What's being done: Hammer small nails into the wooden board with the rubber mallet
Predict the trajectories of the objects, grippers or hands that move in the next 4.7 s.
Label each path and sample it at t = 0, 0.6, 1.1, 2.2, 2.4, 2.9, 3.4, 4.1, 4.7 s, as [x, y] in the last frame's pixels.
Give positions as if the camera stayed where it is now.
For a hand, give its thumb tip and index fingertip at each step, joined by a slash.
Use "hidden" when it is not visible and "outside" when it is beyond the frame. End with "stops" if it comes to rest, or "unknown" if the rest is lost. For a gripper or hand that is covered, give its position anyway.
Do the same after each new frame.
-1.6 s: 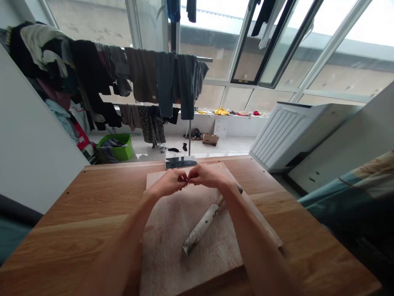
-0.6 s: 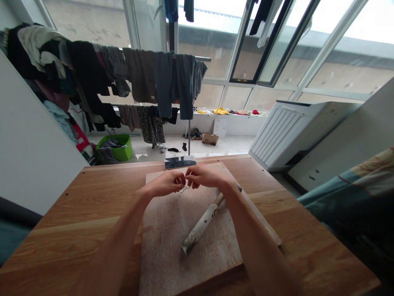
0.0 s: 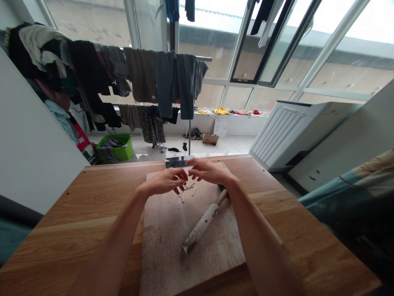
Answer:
rubber mallet with white handle: [209, 215] [209, 215] [209, 215] [209, 215] [209, 215] [209, 215] [214, 218] [240, 209] [228, 195]
wooden board: [200, 222] [200, 222] [185, 222] [132, 235] [173, 225] [191, 216] stops
left hand: [189, 182]/[187, 183] [181, 253]/[182, 245] [149, 290]/[145, 251] unknown
right hand: [188, 172]/[185, 167] [237, 189]/[232, 182] [245, 243]/[235, 225] [187, 278]/[181, 245] [228, 252]/[221, 230] [227, 227]/[224, 208] [209, 209]/[210, 213] [231, 196]/[235, 186] [223, 189]/[221, 174]

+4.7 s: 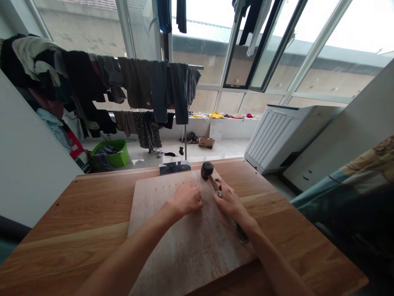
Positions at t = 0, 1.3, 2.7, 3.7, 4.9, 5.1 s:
rubber mallet with white handle: [222, 199] [229, 197] [223, 201] [223, 200] [227, 200] [227, 200]
left hand: [199, 201]/[197, 200] [205, 178]/[208, 178] [204, 178]/[207, 179] [198, 196]/[198, 196] [198, 175]/[201, 174] [198, 176]/[201, 175]
right hand: [216, 193]/[215, 178] [222, 186]/[224, 183] [214, 185]/[213, 183] [215, 186]/[217, 185] [218, 192]/[218, 178] [219, 194]/[218, 177]

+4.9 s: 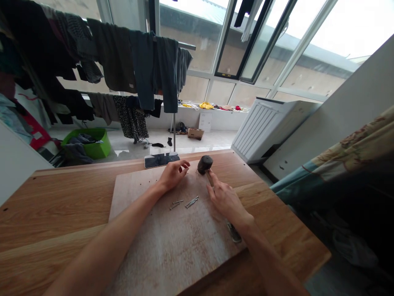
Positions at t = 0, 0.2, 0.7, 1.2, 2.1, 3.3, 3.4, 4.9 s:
small metal nail: hidden hidden hidden hidden hidden hidden [203, 190] [179, 173]
left hand: [188, 169]/[190, 167] [187, 170]/[190, 169] [187, 171]/[190, 169] [187, 171]/[190, 165] [191, 180]/[188, 179] [196, 194]/[200, 190] [196, 195]/[201, 194] [181, 174]/[182, 172]

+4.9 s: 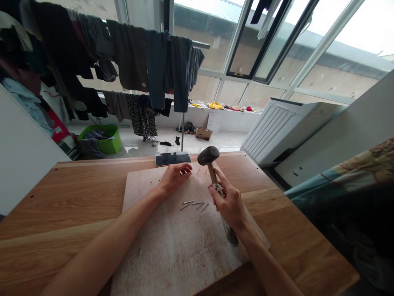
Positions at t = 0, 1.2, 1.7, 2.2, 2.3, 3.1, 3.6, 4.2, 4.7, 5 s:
rubber mallet with white handle: hidden [220, 192] [219, 192] [217, 193] [217, 193] [207, 198] [207, 202] [215, 193] stops
small metal nail: hidden hidden [204, 196] [179, 174] stops
small metal nail: hidden hidden hidden hidden hidden hidden hidden hidden [193, 195] [171, 176]
left hand: [190, 173]/[191, 171] [197, 203]/[197, 201] [198, 199]/[199, 200] [176, 176]/[179, 178] [177, 175]/[180, 178] [181, 174]/[182, 174] [180, 175]/[181, 175] [187, 182]/[185, 181] [190, 197]/[192, 199] [169, 179]/[171, 180]

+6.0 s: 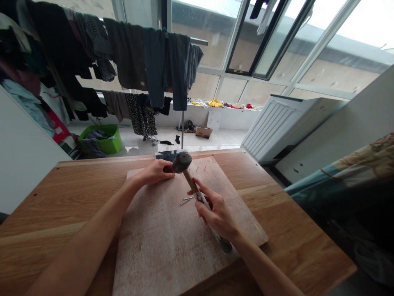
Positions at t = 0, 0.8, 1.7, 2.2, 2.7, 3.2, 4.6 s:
rubber mallet with white handle: [201, 200] [219, 186] [220, 187] [205, 191] [189, 203] [202, 193] [200, 196]
small metal nail: hidden hidden [164, 173] [160, 175] [155, 176] [149, 177] [149, 177]
left hand: [175, 176]/[172, 176] [197, 191]/[195, 187] [164, 172]/[167, 172] [166, 176]/[168, 175] [165, 178]/[167, 174] [185, 201]/[187, 199] [159, 177]/[163, 173]
right hand: [197, 202]/[192, 178] [215, 186]/[217, 166] [217, 185]/[219, 165] [200, 192]/[201, 171] [185, 205]/[179, 183] [197, 193]/[200, 174] [195, 194]/[197, 175]

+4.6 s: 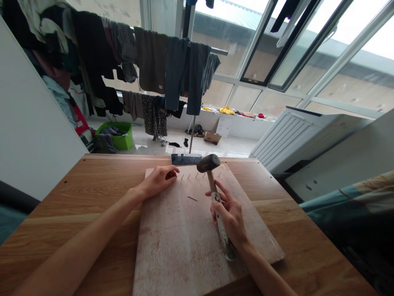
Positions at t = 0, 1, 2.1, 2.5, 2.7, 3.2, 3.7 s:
rubber mallet with white handle: [217, 201] [199, 208] [211, 202] [212, 201] [211, 201] [212, 201] [196, 205]
small metal nail: [192, 198] hidden [193, 200] [182, 183] [166, 178] stops
left hand: [175, 177]/[179, 174] [174, 178]/[179, 171] [187, 200]/[189, 203] [174, 188]/[179, 192] [161, 176]/[164, 183] [168, 179]/[174, 179] [168, 180]/[171, 175]
right hand: [213, 199]/[214, 180] [195, 211]/[191, 187] [208, 201]/[210, 180] [208, 200]/[210, 180] [208, 200]/[209, 181] [208, 200]/[210, 180] [193, 210]/[189, 184]

